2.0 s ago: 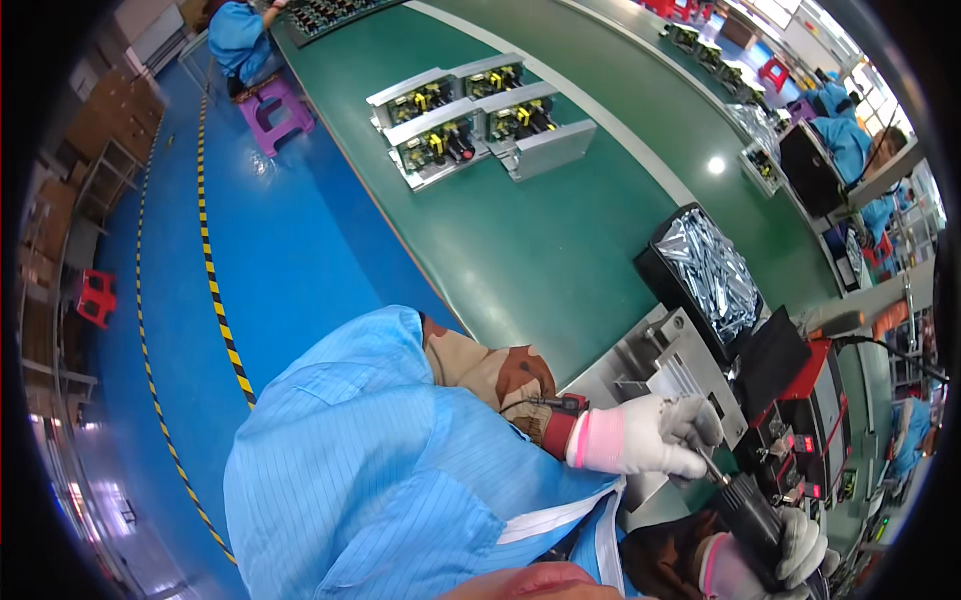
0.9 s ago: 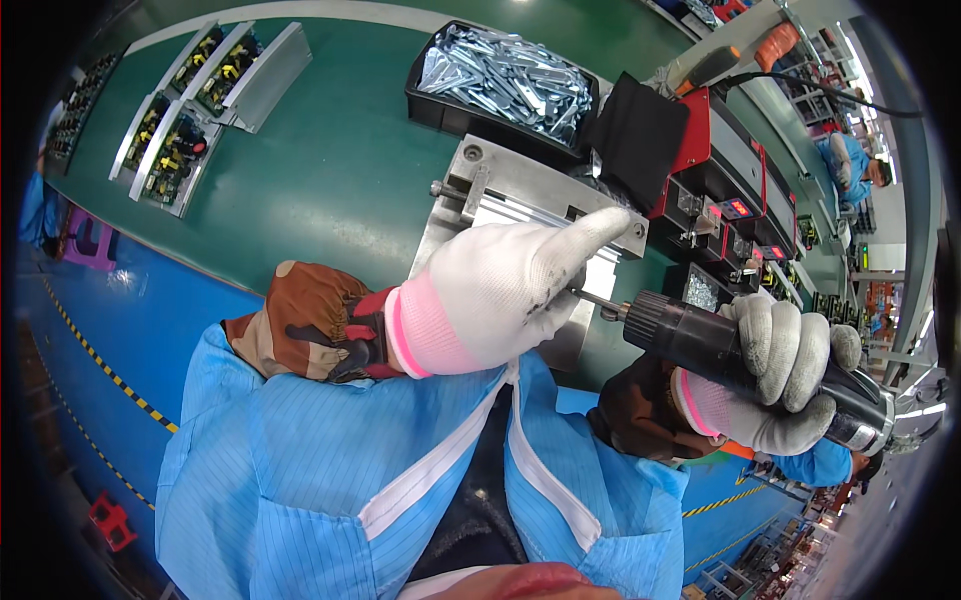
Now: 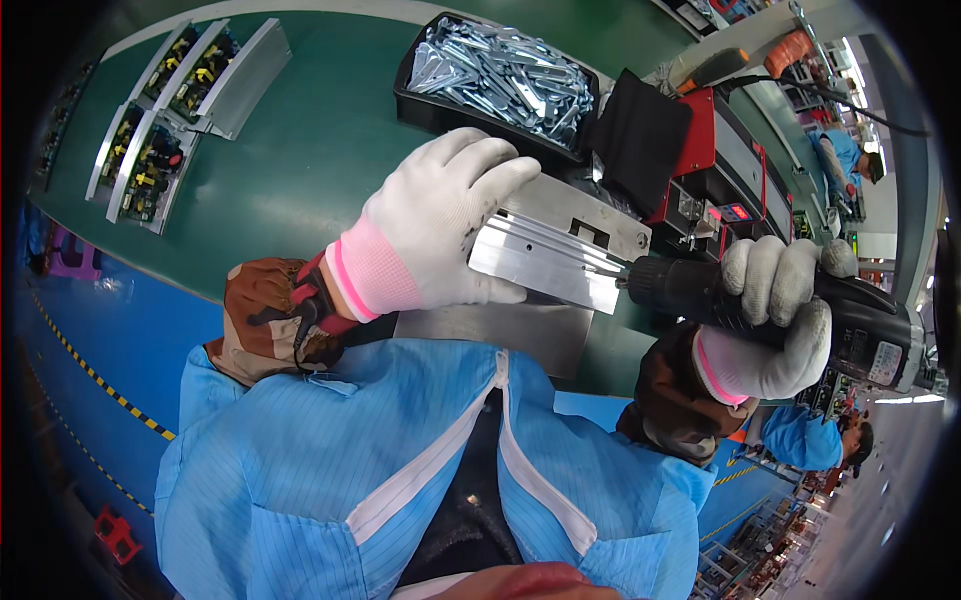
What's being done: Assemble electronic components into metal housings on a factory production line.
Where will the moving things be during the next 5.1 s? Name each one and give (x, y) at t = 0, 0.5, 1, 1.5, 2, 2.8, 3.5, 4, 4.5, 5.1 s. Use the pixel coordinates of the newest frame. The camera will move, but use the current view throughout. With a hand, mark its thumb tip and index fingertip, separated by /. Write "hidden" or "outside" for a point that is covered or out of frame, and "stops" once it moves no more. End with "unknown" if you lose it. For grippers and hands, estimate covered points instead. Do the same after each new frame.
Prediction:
black electric screwdriver: (766, 307) (743, 285) (741, 276) (750, 272) (789, 320) (782, 339) (763, 352) (763, 333) (766, 334) (760, 289)
left hand: (515, 285)/(535, 160) (515, 289)/(534, 172) (517, 283)/(540, 174) (509, 272)/(537, 165) (493, 281)/(529, 161) (529, 316)/(548, 177) (521, 324)/(532, 309) (511, 222)/(533, 193) (534, 262)/(529, 216) (502, 289)/(490, 137)
right hand: (820, 322)/(847, 222) (780, 301)/(783, 223) (742, 260)/(757, 231) (752, 253)/(780, 198) (830, 303)/(833, 280) (858, 348)/(870, 281) (848, 409)/(878, 315) (863, 449)/(904, 370) (861, 438)/(902, 364) (836, 330)/(866, 202)

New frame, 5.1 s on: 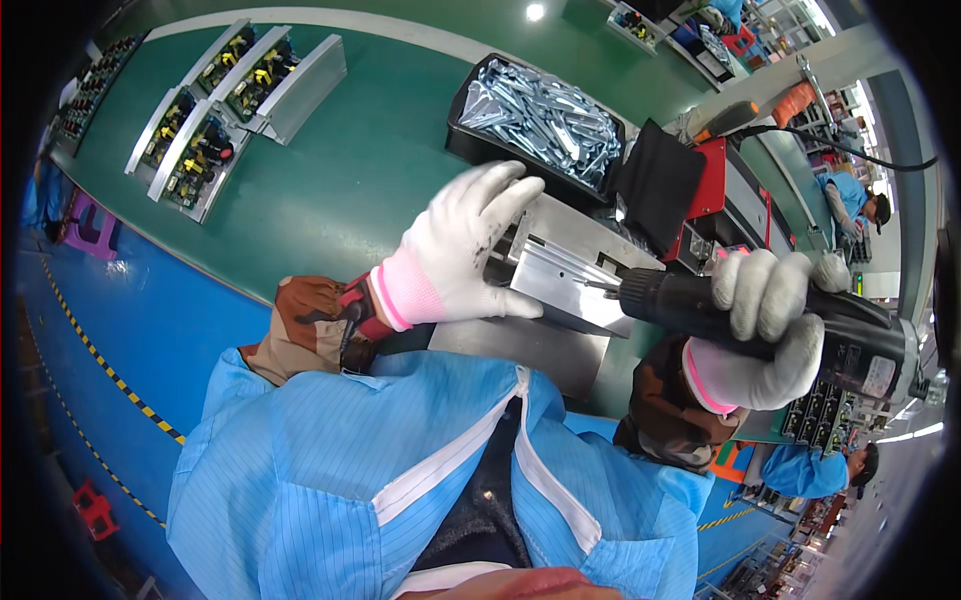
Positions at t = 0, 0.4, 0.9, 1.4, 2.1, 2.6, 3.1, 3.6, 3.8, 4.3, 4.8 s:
black electric screwdriver: (758, 318) (738, 278) (715, 270) (709, 271) (768, 253) (807, 314) (769, 287) (770, 278) stops
aluminium housing with circuit board: (572, 288) (572, 288) (572, 288) (572, 288) (572, 288) (572, 288) (551, 287) (539, 285) (532, 281) (715, 388) (788, 210)
left hand: (534, 311)/(536, 177) (531, 307)/(539, 180) (544, 315)/(545, 182) (539, 304)/(540, 181) (530, 308)/(535, 180) (480, 303)/(467, 194) (484, 309)/(486, 275) (481, 309)/(491, 284) (478, 309)/(486, 277) (569, 314)/(598, 257) (559, 259)/(549, 222)
right hand: (815, 337)/(840, 235) (783, 272)/(788, 179) (714, 250)/(740, 175) (689, 234)/(736, 185) (635, 222)/(682, 181) (834, 297)/(820, 284) (751, 270)/(730, 265) (543, 334)/(569, 297) (543, 326)/(572, 295) (706, 399)/(719, 379) (795, 231)/(790, 231)

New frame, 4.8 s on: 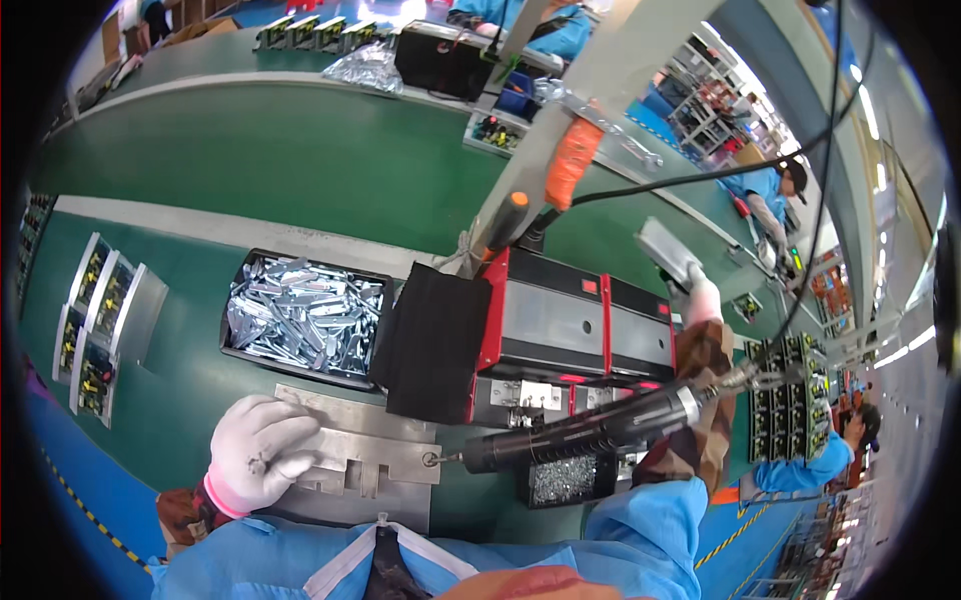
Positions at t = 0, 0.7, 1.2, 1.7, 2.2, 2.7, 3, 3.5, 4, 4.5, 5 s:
aluminium housing with circuit board: (670, 255) (611, 232) (611, 232) (616, 226) (632, 254) (597, 378) stops
small flat metal bar: hidden hidden hidden hidden hidden hidden hidden (296, 441) (335, 472) (328, 472) (314, 484)
left hand: (318, 464)/(307, 427) (302, 450)/(301, 423) (298, 438)/(304, 418) (296, 444)/(289, 427) (309, 442)/(309, 420) (283, 266)/(297, 244) (281, 264)/(293, 249) (276, 443)/(285, 422) (322, 477)/(332, 470) (313, 482)/(328, 470) (173, 347)/(143, 309)
right hand: (688, 270)/(685, 271) (705, 263)/(695, 264) (681, 269)/(678, 259) (620, 244)/(615, 235) (644, 253)/(642, 250) (706, 417)/(699, 402) (598, 466)/(604, 445) (577, 447)/(583, 438) (505, 491)/(505, 478) (390, 487)/(406, 473) (409, 474)/(419, 462)

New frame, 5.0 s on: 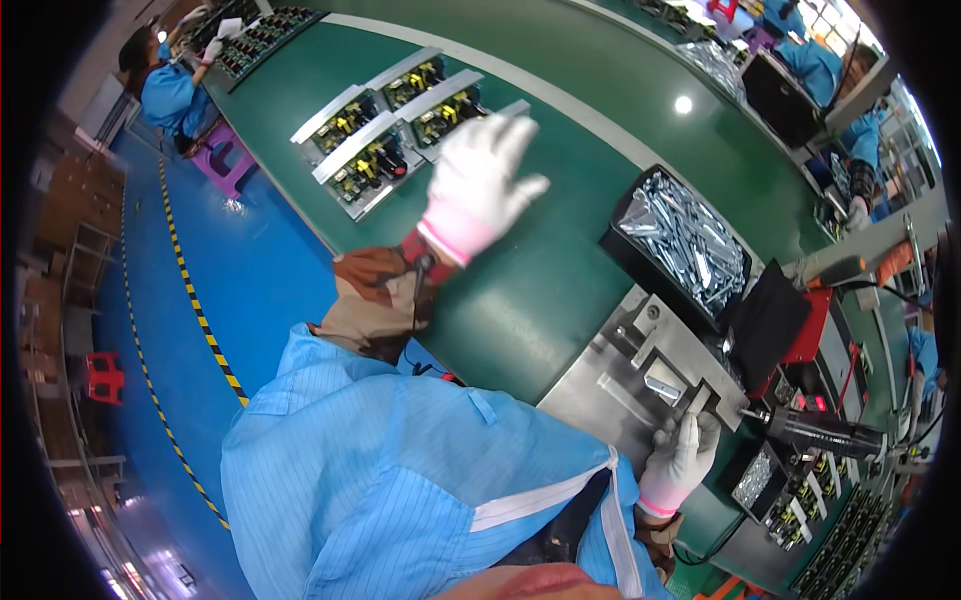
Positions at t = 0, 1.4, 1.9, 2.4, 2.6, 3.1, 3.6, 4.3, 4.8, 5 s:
black electric screwdriver: (823, 433) (823, 433) (823, 433) (823, 433) (823, 433) (823, 433) (839, 451) (855, 499) (838, 530) (830, 524)
aluminium housing with circuit board: (503, 120) (637, 442) (632, 429) (653, 402) (651, 405) (667, 404) stops
left hand: (539, 191)/(532, 138) (585, 435)/(611, 408) (574, 416)/(600, 393) (600, 403)/(613, 375) (603, 407)/(619, 380) (612, 410)/(662, 324) (635, 420)/(686, 380) (629, 412)/(673, 368) (627, 406)/(678, 367) (629, 410)/(685, 371)
right hand: (691, 417)/(697, 412) (638, 473)/(665, 461) (631, 466)/(661, 452) (648, 444)/(670, 435) (647, 445)/(673, 435) (826, 470)/(834, 434) (820, 480)/(861, 403) (874, 479)/(882, 480) (865, 534)/(879, 506) unknown

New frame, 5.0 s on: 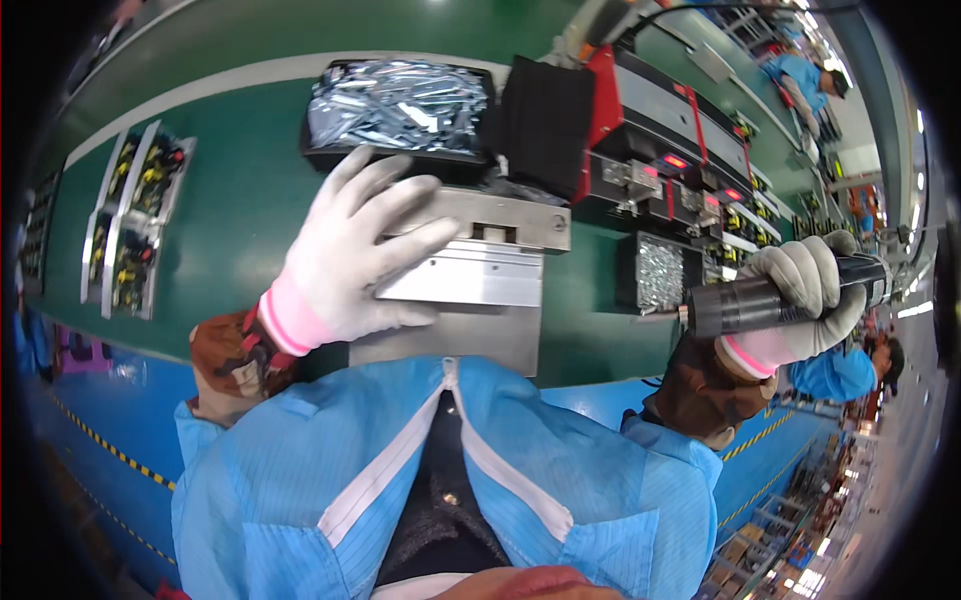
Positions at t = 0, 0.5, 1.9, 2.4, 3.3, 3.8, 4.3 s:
black electric screwdriver: (781, 297) (681, 310) (703, 330) (664, 234) (652, 238) (767, 222) (741, 206)
left hand: (423, 312)/(444, 236) (490, 396)/(500, 395) (494, 310)/(516, 227) (432, 306)/(445, 216) (432, 299)/(439, 204) (436, 309)/(431, 197) (433, 308)/(431, 195)
right hand: (861, 295)/(851, 230) (829, 244)/(792, 153) (821, 371)/(846, 236) (735, 214)/(719, 85) (575, 205)/(618, 133) (742, 182)/(748, 143) (737, 171)/(738, 153)

